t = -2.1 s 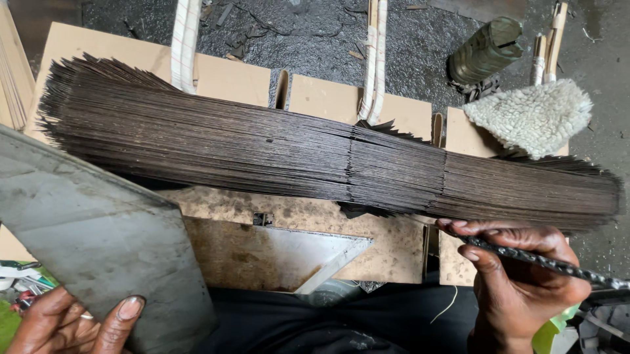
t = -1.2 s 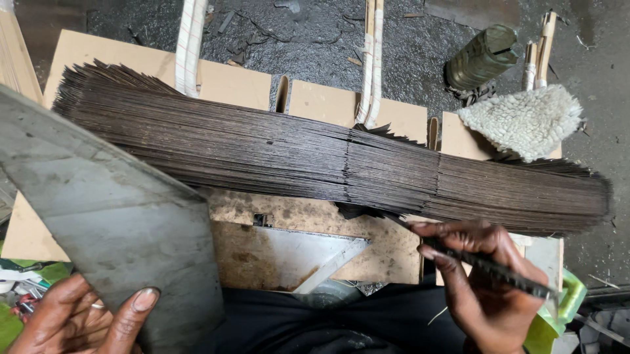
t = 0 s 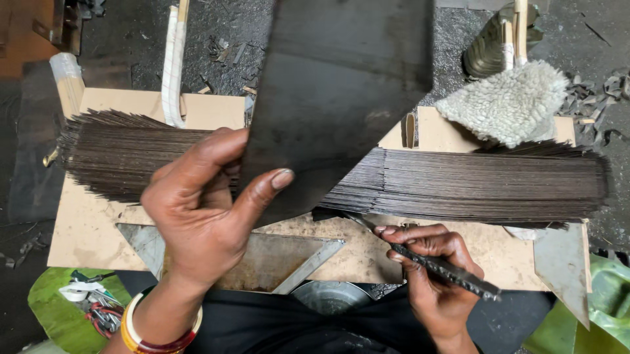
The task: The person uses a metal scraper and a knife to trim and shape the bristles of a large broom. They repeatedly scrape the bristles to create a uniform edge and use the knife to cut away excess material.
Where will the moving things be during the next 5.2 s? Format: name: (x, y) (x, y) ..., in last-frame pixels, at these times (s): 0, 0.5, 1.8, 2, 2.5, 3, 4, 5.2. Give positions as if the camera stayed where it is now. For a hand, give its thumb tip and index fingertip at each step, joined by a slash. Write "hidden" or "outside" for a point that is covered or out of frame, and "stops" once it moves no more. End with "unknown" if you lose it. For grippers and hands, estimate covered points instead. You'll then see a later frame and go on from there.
large grey angled steel sheet: (335, 88) (194, 104) (355, 105) (392, 109) (574, 217) (530, 254) (57, 246) (100, 209)
knife with black taped handle: (423, 259) (420, 273) (424, 272) (423, 272) (438, 280) (457, 266) (442, 281) (380, 274)
left hand: (281, 173)/(253, 130) (224, 185)/(186, 164) (329, 199)/(310, 173) (345, 199)/(329, 171) (433, 228)/(460, 207) (453, 237)/(496, 231) (98, 298)/(58, 289) (128, 267)/(100, 246)
right hand: (401, 249)/(413, 250) (402, 251)/(413, 260) (413, 252)/(413, 254) (411, 253)/(417, 256) (407, 258)/(420, 261) (420, 250)/(438, 255) (428, 264)/(447, 271) (381, 264)/(380, 260)

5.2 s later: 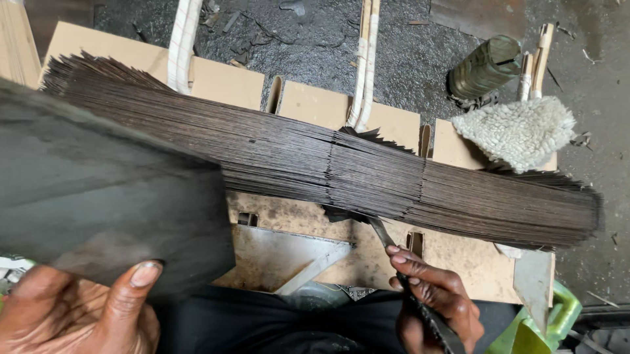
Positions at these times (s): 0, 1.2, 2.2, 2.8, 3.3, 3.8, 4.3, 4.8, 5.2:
large grey angled steel sheet: (108, 192) (84, 225) (96, 218) (84, 220) (80, 217) (351, 121) (621, 243) outside (540, 280)
knife with black taped handle: (415, 290) (438, 285) (485, 283) (440, 279) (447, 257) (453, 281) (460, 288) (524, 301) outside
left hand: (137, 263)/(106, 236) (124, 282)/(97, 241) (122, 268)/(106, 236) (108, 274)/(91, 237) (108, 272)/(83, 236) (286, 227)/(264, 185) (467, 243)/(508, 219) (483, 269)/(529, 259) (464, 267)/(501, 261)
right hand: (414, 281)/(418, 277) (420, 267)/(431, 274) (488, 288)/(508, 283) (418, 253)/(427, 264) (418, 252)/(425, 243) (423, 267)/(443, 272) (431, 270)/(439, 272) (487, 290)/(509, 296) outside/(496, 353)

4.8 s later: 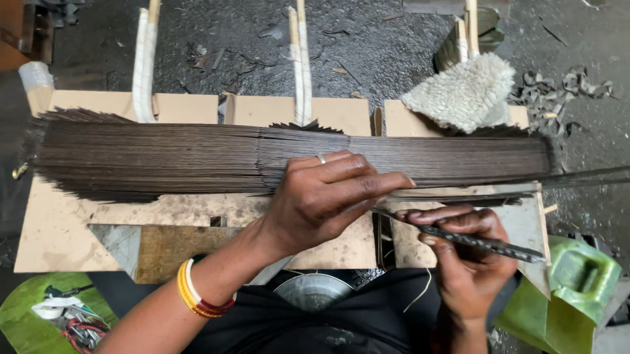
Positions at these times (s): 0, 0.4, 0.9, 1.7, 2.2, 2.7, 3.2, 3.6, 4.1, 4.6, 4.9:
large grey angled steel sheet: (512, 184) (462, 211) (439, 213) hidden hidden hidden hidden hidden hidden hidden hidden
knife with black taped handle: (463, 238) (463, 307) (439, 258) outside (617, 228) outside (627, 240) (606, 279) (597, 285) (601, 265) (606, 288)
left hand: (383, 203)/(406, 181) (389, 212)/(414, 198) (402, 215)/(422, 205) (399, 208)/(416, 204) (398, 206)/(416, 200) (401, 207)/(418, 201) (405, 209)/(420, 205) (404, 210)/(421, 201) (408, 212)/(424, 206) (417, 212)/(432, 208) (420, 213)/(431, 211)
right hand: (430, 236)/(447, 236) (442, 308)/(448, 296) (420, 266)/(420, 252) (602, 243)/(623, 251) (600, 231)/(624, 231) (620, 224)/(606, 208) (604, 230)/(604, 234) (582, 254)/(591, 264) (581, 257)/(582, 264) (572, 245)/(584, 248) (572, 259)/outside

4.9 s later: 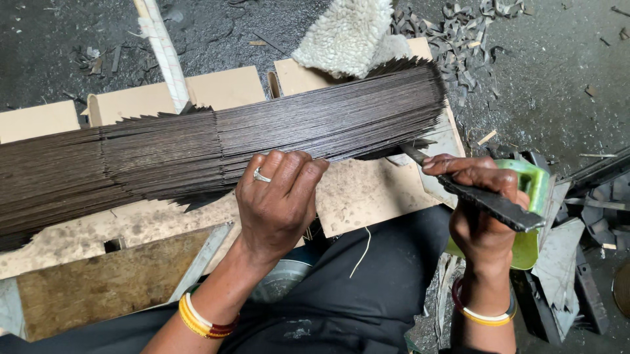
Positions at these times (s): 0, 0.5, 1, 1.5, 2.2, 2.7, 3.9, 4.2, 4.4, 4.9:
knife with black taped handle: (471, 193) (471, 193) (470, 191) (477, 191) (396, 182) (356, 178) stops
left hand: (312, 166)/(319, 161) (314, 166)/(322, 156) (315, 166)/(321, 161) (327, 166)/(333, 158) (329, 169)/(325, 170) (340, 169)/(337, 159) (342, 163)/(338, 166) (341, 164)/(336, 165) (343, 160)/(335, 163) (336, 169)/(330, 174)
right hand: (467, 172)/(499, 175) (470, 170)/(459, 164) (467, 170)/(460, 171) (471, 169)/(463, 175) (584, 196)/(577, 184) (392, 175)/(392, 159) (413, 123)/(423, 135) (415, 129)/(421, 136) (415, 129)/(415, 135) (403, 134)/(410, 141)

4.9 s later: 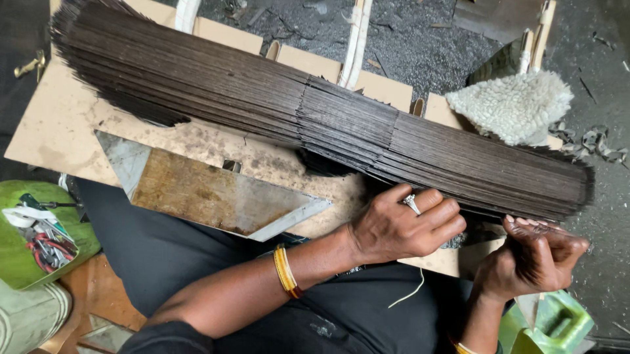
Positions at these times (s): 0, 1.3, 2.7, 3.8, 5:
rusty brown steel sheet: (212, 195) (212, 195) (212, 195) (212, 195) (376, 227)
left hand: (446, 221)/(440, 222) (376, 204)/(396, 192) (425, 215)/(431, 190) (98, 174)/(86, 122) (203, 238)/(224, 170)
right hand: (503, 221)/(510, 230) (472, 219)/(481, 213) (507, 230)/(506, 205) (195, 238)/(194, 169) (366, 271)/(397, 232)

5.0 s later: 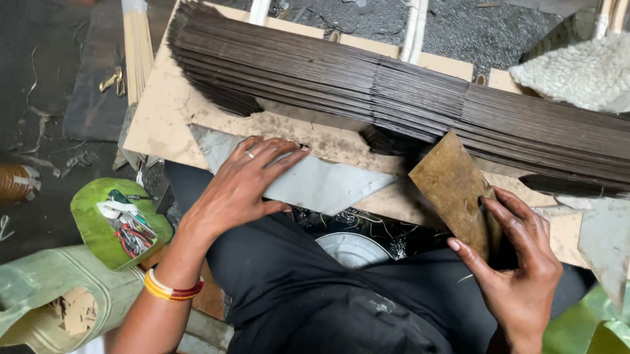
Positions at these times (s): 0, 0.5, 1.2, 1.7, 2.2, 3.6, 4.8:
rusty brown steel sheet: (458, 197) (573, 212) outside outside outside hidden hidden
left hand: (287, 213)/(307, 148) (387, 210)/(405, 160) (429, 189)/(462, 160) (427, 186)/(462, 162) (431, 187)/(463, 161) (440, 153)/(456, 138) (437, 170)/(463, 142)
right hand: (450, 239)/(484, 198) (578, 251)/outside outside outside outside (522, 185)/(529, 155) (565, 197)/(555, 176)

